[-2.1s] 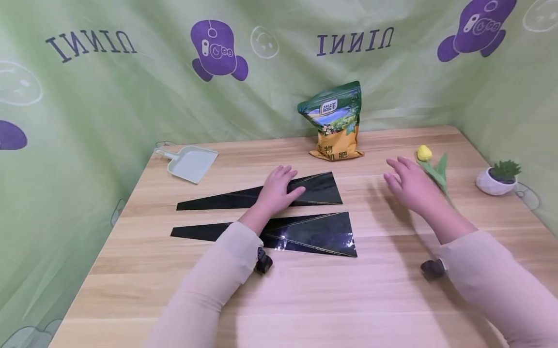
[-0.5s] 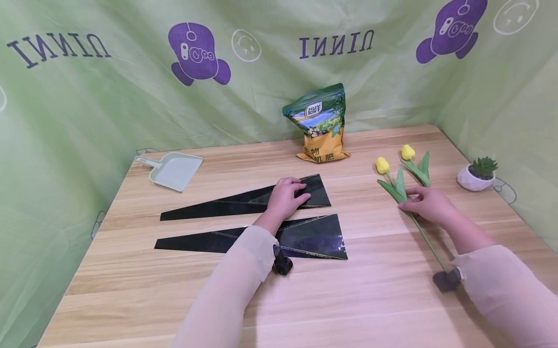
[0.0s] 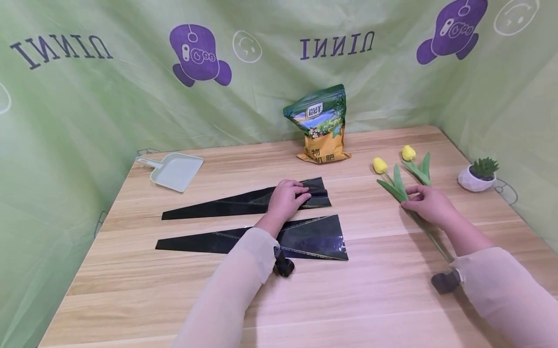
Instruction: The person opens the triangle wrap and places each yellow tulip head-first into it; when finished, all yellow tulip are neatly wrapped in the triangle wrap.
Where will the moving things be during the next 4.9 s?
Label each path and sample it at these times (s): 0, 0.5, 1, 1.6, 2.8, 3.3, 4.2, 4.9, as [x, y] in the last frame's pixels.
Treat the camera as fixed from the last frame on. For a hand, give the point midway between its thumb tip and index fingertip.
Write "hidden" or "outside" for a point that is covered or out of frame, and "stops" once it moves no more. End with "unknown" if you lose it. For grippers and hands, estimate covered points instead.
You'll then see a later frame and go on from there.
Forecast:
yellow tulip: [404, 199] [405, 197] [402, 176] [415, 156] [352, 174] [339, 179] [334, 182] [315, 187]
right hand: [407, 199] [407, 196] [401, 173] [415, 152] [352, 171] [341, 176] [364, 172] [339, 178]

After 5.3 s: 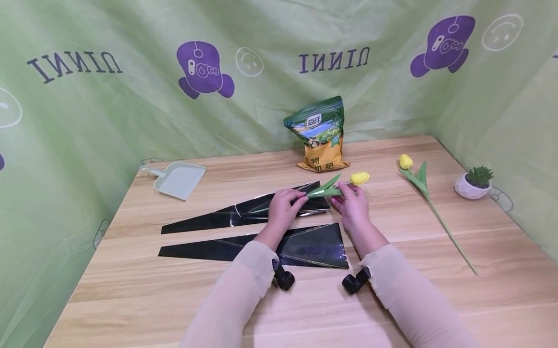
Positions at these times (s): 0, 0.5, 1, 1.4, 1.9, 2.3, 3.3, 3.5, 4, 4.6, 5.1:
yellow tulip: [314, 193] [315, 192] [308, 197] [297, 199] [282, 204] [276, 204] [270, 205] stops
black triangular flower wrap: [280, 246] [280, 246] [280, 246] [280, 246] [280, 246] [280, 246] [280, 246] [280, 246] [280, 246] [280, 246] [261, 249]
left hand: [307, 196] [307, 196] [309, 196] [308, 195] [309, 194] [308, 195] [307, 196] [306, 196] [306, 199] [330, 232] [332, 242]
right hand: [344, 183] [358, 179] [353, 185] [335, 189] [322, 194] [318, 195] [329, 195] [341, 194] [383, 190] [425, 193] [432, 191]

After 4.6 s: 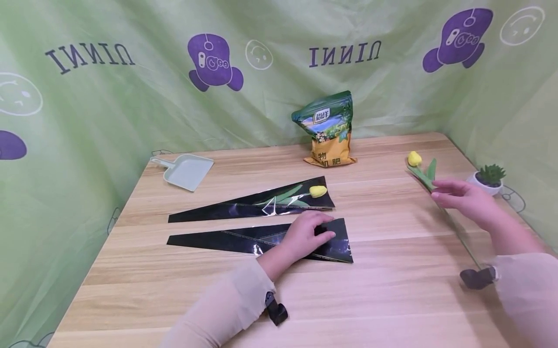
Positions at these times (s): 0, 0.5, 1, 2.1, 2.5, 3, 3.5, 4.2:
yellow tulip: [433, 190] [433, 190] [434, 191] [426, 176] [423, 175] [423, 179] [406, 190] [377, 211]
left hand: [335, 227] [337, 237] [336, 238] [334, 230] stops
right hand: [433, 191] [441, 189] [436, 191] [424, 179] [423, 175] [421, 178] [402, 191] [371, 211]

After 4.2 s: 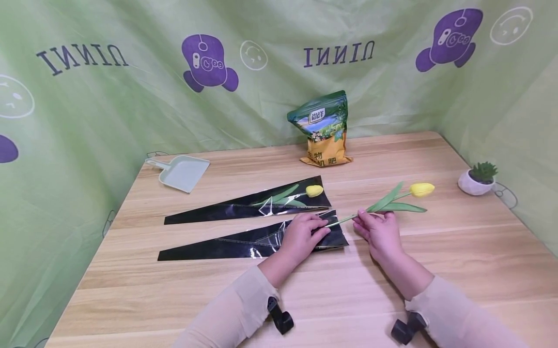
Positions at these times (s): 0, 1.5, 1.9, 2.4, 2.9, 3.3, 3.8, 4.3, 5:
yellow tulip: [373, 209] [350, 216] [350, 219] [350, 220] [350, 223] [332, 227] [309, 232] [301, 234] [290, 237]
right hand: [367, 210] [362, 208] [382, 204] [398, 204] [399, 211] [377, 218] [355, 225] [347, 228] [332, 229]

